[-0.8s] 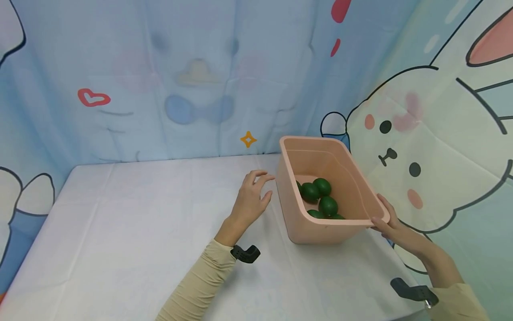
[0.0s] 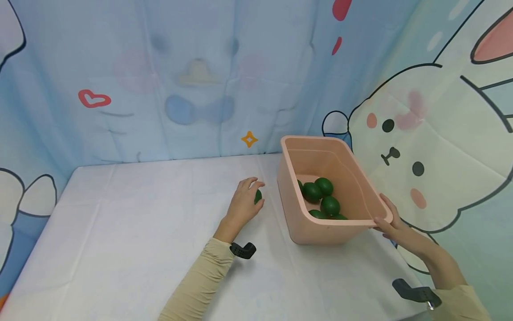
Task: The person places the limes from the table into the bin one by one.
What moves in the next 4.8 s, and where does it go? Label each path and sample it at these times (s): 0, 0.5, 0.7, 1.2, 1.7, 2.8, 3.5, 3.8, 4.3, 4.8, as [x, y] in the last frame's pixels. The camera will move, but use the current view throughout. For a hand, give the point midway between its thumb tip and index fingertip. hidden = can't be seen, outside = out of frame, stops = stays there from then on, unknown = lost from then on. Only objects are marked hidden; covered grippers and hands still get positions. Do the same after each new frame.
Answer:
green lime: [255, 195] [255, 197] [255, 197] [255, 196] [254, 197] [253, 195] [255, 189] [257, 186] [258, 184] [260, 181]

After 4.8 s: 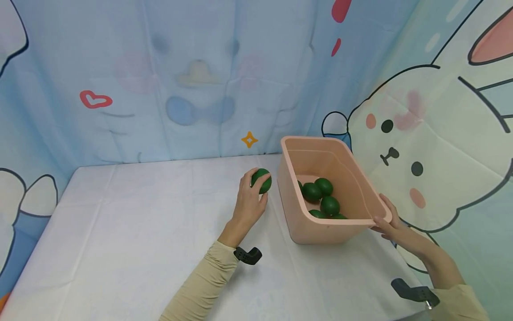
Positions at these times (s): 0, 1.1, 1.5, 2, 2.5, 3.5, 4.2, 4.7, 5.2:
green lime: [261, 181] [275, 181] [281, 182] [291, 187] [296, 191] [303, 189] [304, 188] [315, 191] hidden
left hand: [282, 182] [294, 185] [300, 187] [308, 193] [310, 196] [318, 200] stops

